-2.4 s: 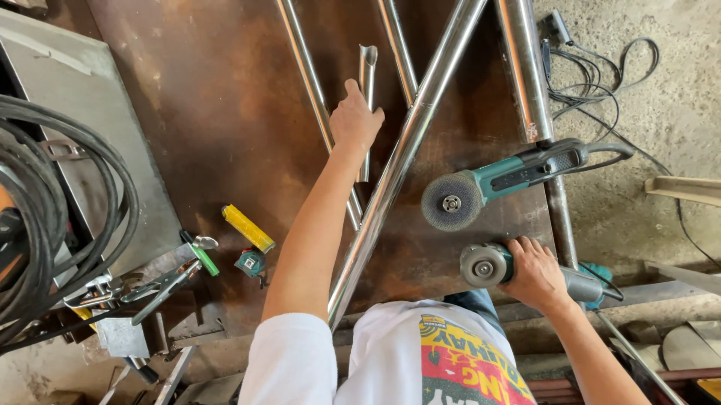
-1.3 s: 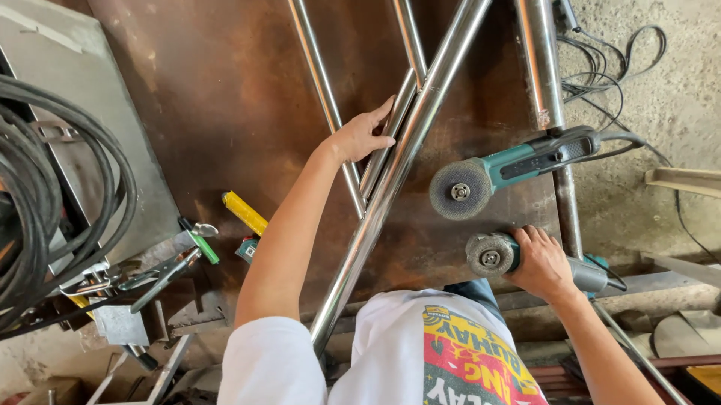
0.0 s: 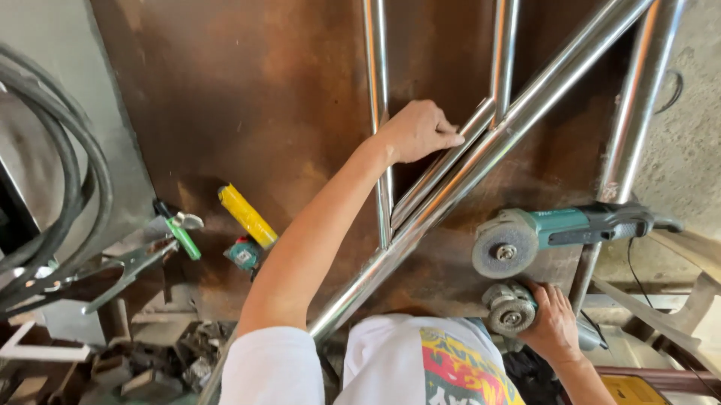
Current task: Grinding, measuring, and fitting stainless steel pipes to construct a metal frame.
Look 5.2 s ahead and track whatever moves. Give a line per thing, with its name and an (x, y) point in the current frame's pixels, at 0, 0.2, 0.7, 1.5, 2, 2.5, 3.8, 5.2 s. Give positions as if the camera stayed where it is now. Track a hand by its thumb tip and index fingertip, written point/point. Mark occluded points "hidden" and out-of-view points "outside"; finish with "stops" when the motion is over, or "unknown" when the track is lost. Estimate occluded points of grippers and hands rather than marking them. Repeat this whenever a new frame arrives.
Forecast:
short notched stainless steel pipe: (442, 164) (440, 161) (440, 155) (439, 158) (451, 145) (450, 90) (453, 98) (454, 98)
left hand: (459, 142)/(456, 132) (456, 138)/(452, 136) (456, 133)/(448, 133) (399, 207)/(392, 190) (365, 185)/(367, 187) (399, 171)/(366, 135) (383, 149)/(388, 146) (493, 44)/(509, 20)
right hand: (510, 320)/(526, 280) (521, 336)/(538, 283) (453, 202)/(421, 153) (458, 194)/(426, 154) (431, 184)/(436, 151) (430, 135)/(429, 99) (437, 140)/(435, 110) (436, 137)/(434, 107)

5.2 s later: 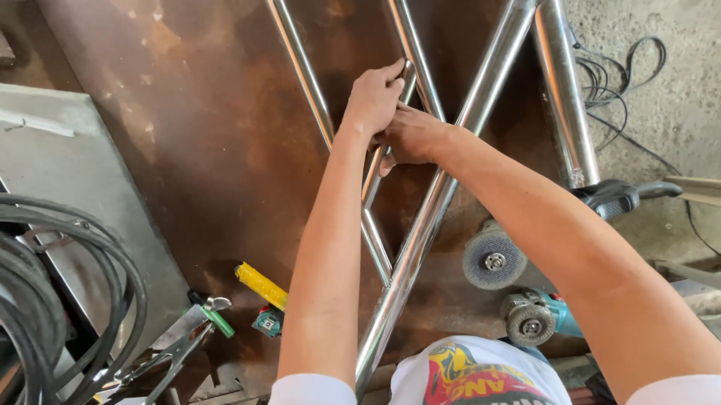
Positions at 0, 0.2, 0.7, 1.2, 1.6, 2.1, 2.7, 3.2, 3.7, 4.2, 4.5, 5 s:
short notched stainless steel pipe: (386, 135) (386, 136) (386, 132) (384, 131) (385, 133) (384, 131) (386, 137) (424, 101) (379, 137) (396, 136) (399, 128) (390, 135)
left hand: (393, 85)/(401, 62) (401, 100)/(405, 68) (397, 95)/(406, 66) (400, 95)/(395, 59) (396, 72)/(395, 63) (407, 87)/(397, 58) (396, 99)/(388, 79) (419, 168)/(419, 141) (378, 169)/(367, 169) (393, 172)/(383, 155) (405, 166)/(384, 145) (392, 164)/(379, 141)
right hand: (386, 171)/(376, 147) (386, 169)/(377, 151) (386, 188)/(365, 162) (381, 185)/(357, 160) (379, 187)/(368, 166) (380, 185)/(366, 162) (383, 192)/(368, 169) (405, 82)/(401, 74) (441, 109)/(446, 106) (376, 133)/(416, 115) (383, 123)/(421, 108) (391, 127)/(413, 123)

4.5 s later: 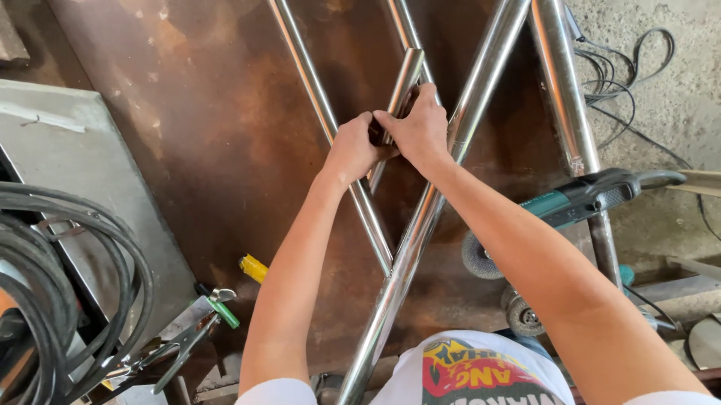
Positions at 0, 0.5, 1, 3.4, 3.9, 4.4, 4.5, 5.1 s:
short notched stainless steel pipe: (393, 118) (385, 126) (386, 130) (343, 135) stops
yellow tubular pipe template: (255, 269) (255, 269) (255, 269) (255, 269) (255, 269) (255, 269) (255, 269) (252, 246)
left hand: (399, 156)/(379, 136) (386, 155)/(374, 132) (382, 162)/(381, 125) unknown
right hand: (377, 114)/(415, 99) (385, 118)/(407, 115) (434, 85)/(441, 81) (519, 250)/(524, 234) (538, 283)/(542, 269) (495, 262)/(499, 246) (487, 260)/(492, 243) (387, 238)/(388, 222)

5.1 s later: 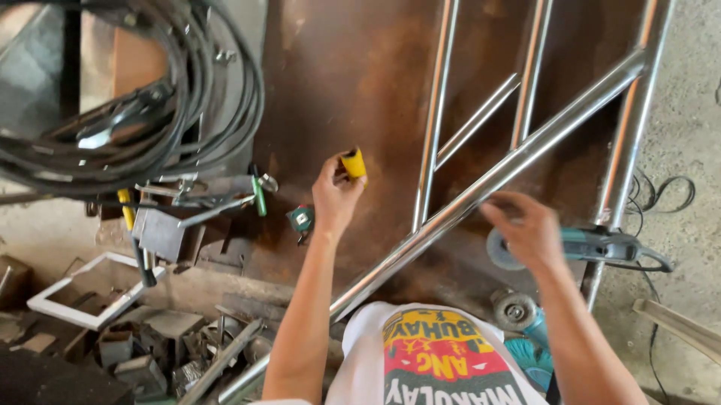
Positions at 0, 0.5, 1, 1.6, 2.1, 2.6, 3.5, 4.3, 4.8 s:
short notched stainless steel pipe: (477, 121) (477, 121) (471, 125) (465, 129) (465, 131) (466, 129) (492, 97) stops
yellow tubular pipe template: (354, 164) (438, 141) (556, 153) (514, 201) (572, 78) (547, 84) (554, 86) (536, 120) (540, 120)
left hand: (361, 179)/(346, 157) (449, 128)/(460, 124) (468, 149)/(458, 127) (472, 139)/(452, 124) (469, 139)/(451, 122) (468, 141)/(451, 125) (549, 95)/(549, 70) (548, 75)/(542, 69) (518, 137)/(503, 123)
right hand: (483, 210)/(487, 200) (462, 141)/(443, 147) (542, 161)/(561, 149) (515, 199)/(534, 200) (570, 77)/(578, 76) (538, 93)/(542, 90) (525, 108)/(527, 108) (580, 96)/(577, 88) (582, 87)/(580, 87)

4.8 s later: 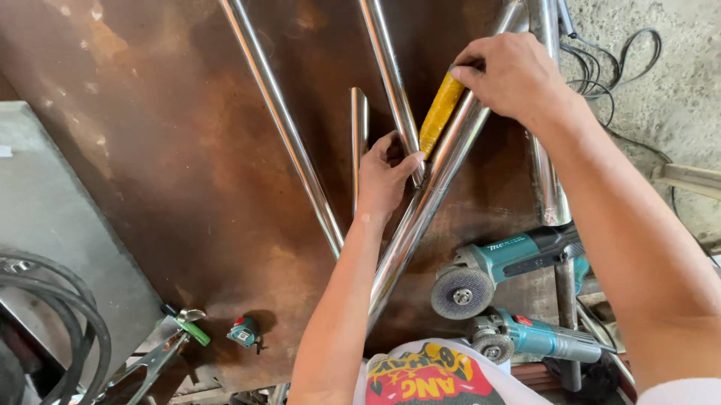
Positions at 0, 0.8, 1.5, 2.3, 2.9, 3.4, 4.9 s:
left hand: (419, 158)/(401, 136) (416, 163)/(410, 143) (422, 163)/(408, 141) (412, 150)/(411, 142) (408, 145)/(412, 142) (412, 146)/(411, 140) (412, 158)/(410, 146)
right hand: (465, 71)/(464, 65) (460, 131)/(446, 106) (451, 136)/(431, 105) (454, 136)/(430, 105) (457, 120)/(435, 96) (452, 134)/(431, 101) (453, 97)/(444, 75)

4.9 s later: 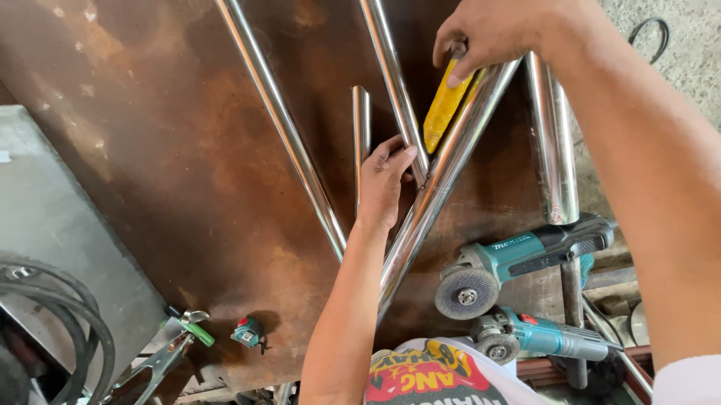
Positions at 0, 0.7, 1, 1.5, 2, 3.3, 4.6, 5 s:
short notched stainless steel pipe: (362, 151) (369, 174) (376, 250) (417, 390) (361, 395) outside outside outside
yellow tubular pipe template: (447, 101) (472, 137) (509, 219) (511, 322) (491, 404) outside outside outside
left hand: (411, 152)/(409, 139) (378, 174)/(363, 154) (393, 259)/(372, 223) (419, 394)/(406, 359) (328, 395)/(341, 381) outside outside outside
right hand: (452, 86)/(443, 62) (526, 151)/(516, 129) (532, 259)/(519, 221) (520, 342)/(503, 317) outside/(486, 400) outside outside outside

